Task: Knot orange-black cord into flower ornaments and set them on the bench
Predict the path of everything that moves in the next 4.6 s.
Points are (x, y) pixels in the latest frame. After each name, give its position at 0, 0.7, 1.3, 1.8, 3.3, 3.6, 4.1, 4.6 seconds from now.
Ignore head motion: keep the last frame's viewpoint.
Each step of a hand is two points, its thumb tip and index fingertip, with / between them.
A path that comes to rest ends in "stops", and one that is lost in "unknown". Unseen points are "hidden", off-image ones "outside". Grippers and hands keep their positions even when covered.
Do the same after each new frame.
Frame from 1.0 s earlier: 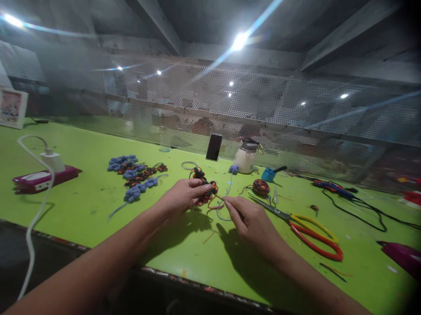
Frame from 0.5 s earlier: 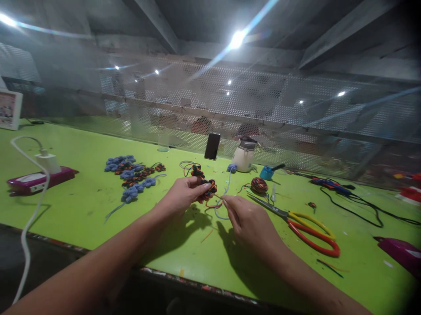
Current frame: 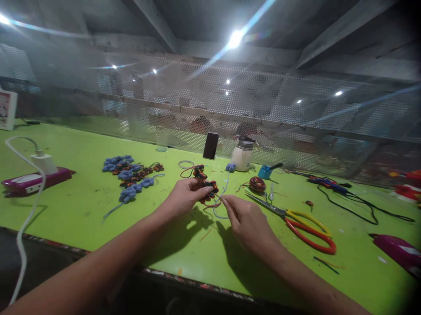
green-handled crochet hook: (224, 199) (223, 201) (234, 208) (233, 209) (233, 208) (233, 210) (230, 197) (231, 190)
left hand: (216, 189)/(217, 186) (213, 185)/(216, 185) (212, 181)/(211, 181) (213, 182)/(212, 184) (213, 184)/(215, 185) (216, 187)/(216, 189) (215, 190)/(218, 185) (209, 187)/(212, 185)
right hand: (225, 203)/(219, 207) (223, 209)/(215, 199) (222, 204)/(215, 203) (222, 202)/(219, 214) (221, 201)/(217, 212) (219, 204)/(213, 205) (227, 198)/(220, 202) (236, 199)/(230, 192)

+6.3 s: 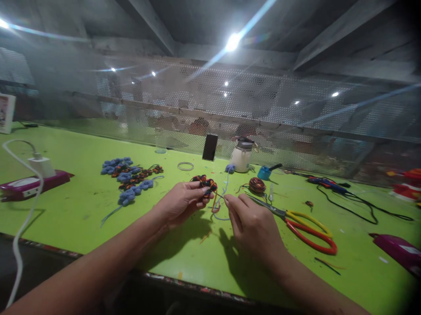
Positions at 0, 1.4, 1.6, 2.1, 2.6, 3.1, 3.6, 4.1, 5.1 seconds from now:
orange-black cord flower ornament: (207, 186) (207, 186) (207, 186) (207, 186) (207, 186) (209, 188) (207, 185) (213, 195) (222, 198)
green-handled crochet hook: (225, 199) (225, 199) (225, 199) (225, 199) (225, 200) (226, 200) (236, 200) (233, 196) (238, 198)
left hand: (213, 190)/(215, 190) (213, 192)/(214, 192) (213, 190)/(215, 191) (214, 191)/(215, 191) (213, 192)/(215, 190) (215, 192)/(216, 194) (214, 189)/(215, 187) (217, 193)/(220, 197) (219, 204)/(223, 206)
right hand: (231, 208)/(223, 201) (230, 207)/(225, 204) (230, 207)/(224, 204) (231, 209)/(225, 204) (230, 209)/(224, 204) (231, 207)/(225, 209) (227, 199)/(225, 208) (218, 200)/(219, 203) (225, 202)/(237, 211)

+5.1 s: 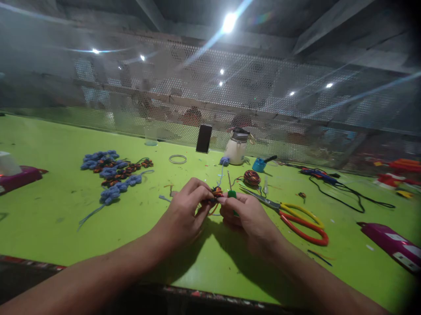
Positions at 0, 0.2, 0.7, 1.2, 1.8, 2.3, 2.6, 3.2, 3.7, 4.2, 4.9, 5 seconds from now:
orange-black cord flower ornament: (214, 195) (215, 198) (212, 207) (212, 214) (210, 215) (208, 211) (206, 211) (207, 212) (208, 199) (208, 195) stops
green-handled crochet hook: (232, 195) (233, 196) (234, 197) (235, 199) (234, 198) (219, 188) (216, 197) (218, 198) (220, 199) (218, 211) stops
left hand: (211, 201)/(216, 204) (214, 200)/(214, 202) (216, 201)/(214, 202) (213, 202)/(212, 205) (215, 203)/(214, 204) (212, 201)/(209, 204) (211, 200)/(208, 201) (213, 201)/(210, 203) (207, 198)/(212, 195) (200, 193)/(204, 184) (216, 197)/(213, 192) (215, 195)/(209, 188)
right hand: (218, 199)/(231, 209) (221, 200)/(232, 210) (221, 201)/(231, 210) (217, 203)/(218, 204) (218, 201)/(219, 207) (226, 199)/(213, 187) (241, 208)/(213, 197) (240, 212)/(215, 199) (221, 199)/(213, 189) (216, 199)/(212, 185) (213, 201)/(216, 180) (215, 199)/(217, 179)

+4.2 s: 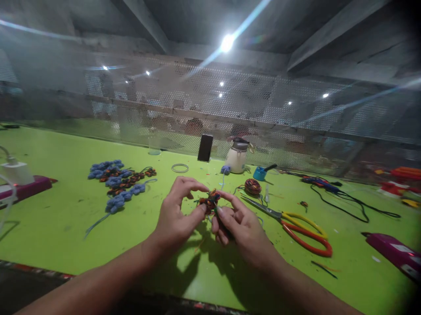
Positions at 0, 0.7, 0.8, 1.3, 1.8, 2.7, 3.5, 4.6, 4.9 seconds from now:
orange-black cord flower ornament: (210, 203) (211, 204) (209, 202) (208, 214) (211, 224) (218, 228) (215, 229) (195, 196) (197, 202)
green-handled crochet hook: (220, 219) (220, 221) (220, 222) (216, 228) (200, 227) (198, 243) hidden (191, 202) (205, 204)
left hand: (203, 201)/(207, 192) (218, 205)/(215, 200) (217, 204)/(211, 197) (218, 204)/(215, 203) (215, 203)/(216, 207) (224, 215)/(221, 220) (223, 223)/(222, 228) (200, 185)/(201, 185) (201, 190)/(207, 191)
right hand: (218, 207)/(214, 193) (216, 209)/(217, 189) (217, 207)/(218, 188) (216, 210)/(214, 193) (219, 214)/(223, 216) (233, 210)/(236, 216) (222, 200)/(226, 210) (182, 212)/(182, 223) (201, 217)/(197, 228)

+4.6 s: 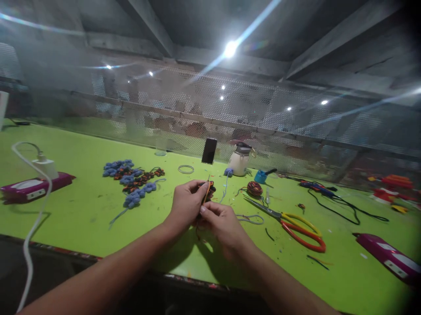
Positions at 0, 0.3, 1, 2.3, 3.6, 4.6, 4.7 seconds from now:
orange-black cord flower ornament: (208, 194) (210, 199) (211, 204) (215, 208) (219, 216) (214, 206) (215, 207)
green-handled crochet hook: (205, 199) (218, 201) (232, 210) (244, 222) (249, 229) (267, 213) (261, 211)
left hand: (212, 185)/(212, 185) (214, 189)/(218, 190) (218, 195)/(218, 204) (220, 198)/(219, 209) (225, 207)/(227, 214) (219, 198)/(217, 207) (220, 198)/(218, 207)
right hand: (198, 207)/(198, 217) (216, 211)/(212, 221) (233, 222)/(236, 237) (245, 234)/(258, 257) (261, 250)/(260, 259) (276, 232)/(262, 223) (268, 226)/(255, 219)

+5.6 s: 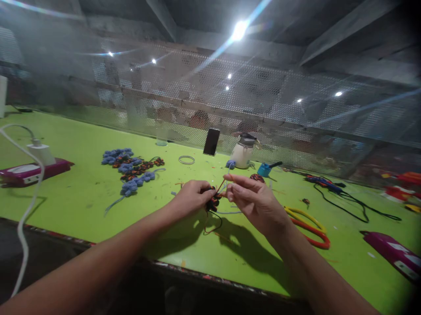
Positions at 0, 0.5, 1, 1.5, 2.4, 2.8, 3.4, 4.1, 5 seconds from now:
orange-black cord flower ornament: (212, 199) (214, 203) (221, 204) (223, 205) (219, 204) (216, 204) (217, 209) (215, 211) (215, 212)
left hand: (218, 192)/(214, 202) (219, 190)/(218, 200) (222, 198)/(223, 197) (222, 198)/(222, 196) (222, 189)/(218, 192) (222, 190)/(217, 192) (224, 190)/(216, 196) (218, 205)/(212, 199) (220, 194)/(217, 197)
right hand: (234, 188)/(228, 178) (319, 157)/(283, 152) (225, 200)/(218, 195) (226, 199)/(226, 202) (233, 193)/(229, 187) (221, 199)/(227, 203) (214, 202)/(221, 204) (213, 206)/(223, 207) (218, 197)/(221, 198)

